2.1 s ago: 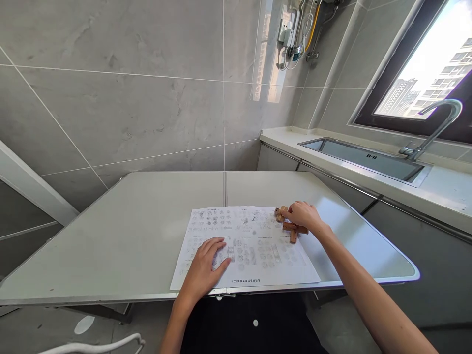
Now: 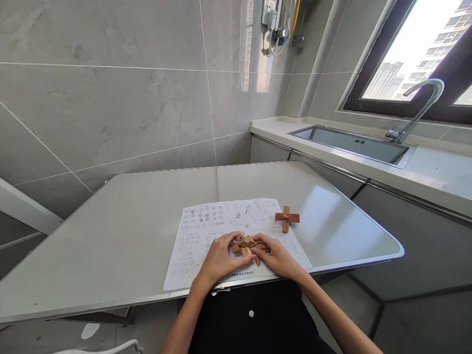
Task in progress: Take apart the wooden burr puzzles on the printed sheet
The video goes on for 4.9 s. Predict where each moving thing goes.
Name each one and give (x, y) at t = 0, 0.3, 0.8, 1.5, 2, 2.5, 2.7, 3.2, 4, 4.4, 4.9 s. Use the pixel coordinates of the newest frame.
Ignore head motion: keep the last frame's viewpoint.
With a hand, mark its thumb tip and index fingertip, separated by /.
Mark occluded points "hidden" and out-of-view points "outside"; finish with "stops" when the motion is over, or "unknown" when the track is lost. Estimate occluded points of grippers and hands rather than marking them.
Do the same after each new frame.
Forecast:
small light wooden burr puzzle: (243, 246) (243, 245) (244, 247) (245, 240) (245, 239) (245, 236) (245, 238) (245, 239) (248, 235) (213, 208) (197, 209)
left hand: (254, 256)/(248, 238) (254, 256)/(248, 237) (257, 261)/(250, 237) (253, 254)/(245, 229) (244, 243)/(243, 243) (237, 236)/(231, 245) (234, 238)/(228, 248) (241, 246)/(232, 252) (255, 245)/(251, 228) (218, 211)/(213, 201) (205, 212)/(199, 203)
right hand: (252, 248)/(248, 245) (252, 246)/(248, 242) (252, 247)/(248, 241) (255, 241)/(251, 236) (256, 241)/(251, 237) (260, 234)/(257, 232) (260, 233)/(262, 234) (255, 238)/(260, 239) (259, 236)/(260, 244) stops

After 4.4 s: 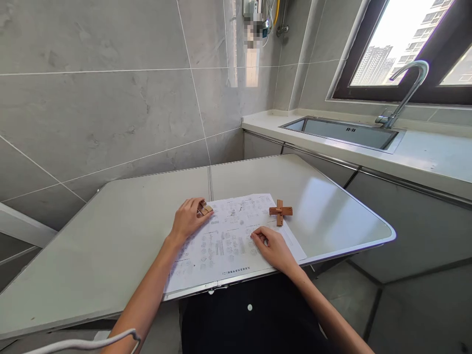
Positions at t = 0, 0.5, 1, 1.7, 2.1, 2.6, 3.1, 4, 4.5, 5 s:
small light wooden burr puzzle: (204, 209) (189, 212) (188, 213) (181, 217) stops
brown wooden cross puzzle: (280, 211) (280, 211) (280, 211) (279, 212) (277, 212) (267, 217) (248, 224) (248, 228) (245, 224) (250, 222)
left hand: (211, 212)/(206, 202) (198, 214)/(192, 205) (199, 215)/(193, 205) (212, 218)/(213, 207) (214, 220)/(216, 210) (218, 220)/(221, 214) (247, 235)/(256, 216) (253, 252)/(254, 218) (252, 240)/(253, 219) (250, 229)/(253, 220)
right hand: (254, 234)/(254, 242) (253, 233)/(253, 240) (260, 226)/(262, 228) (262, 228)/(274, 206) (263, 229)/(266, 219) (262, 225)/(263, 232) (250, 240)/(253, 246) (256, 234)/(252, 236) (253, 234)/(250, 237) (257, 229)/(252, 233)

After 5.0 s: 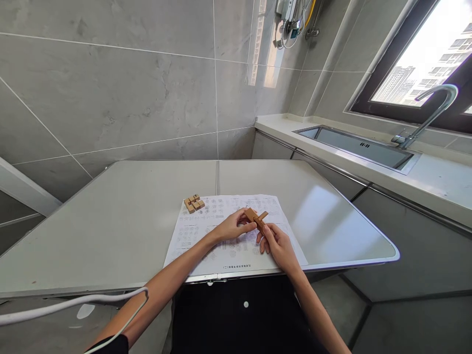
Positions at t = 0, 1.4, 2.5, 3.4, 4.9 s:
brown wooden cross puzzle: (257, 219) (263, 218) (253, 206) (249, 213) (258, 223)
left hand: (257, 225)/(259, 218) (255, 230)/(248, 232) (248, 215)/(244, 222) (244, 209)/(239, 223) (249, 217)/(236, 228)
right hand: (264, 226)/(257, 230) (271, 223)/(264, 229) (281, 219)/(276, 225) (262, 230)/(265, 229) (260, 238)/(265, 211)

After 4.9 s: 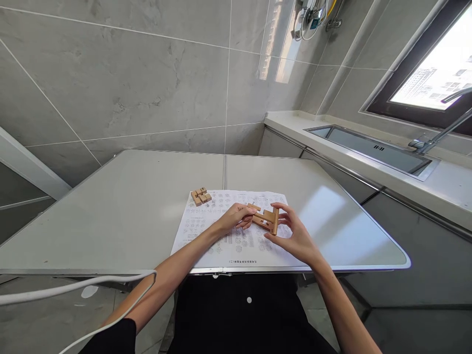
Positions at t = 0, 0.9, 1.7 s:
right hand: (267, 233)/(273, 206) (273, 233)/(279, 212) (271, 240)/(272, 218)

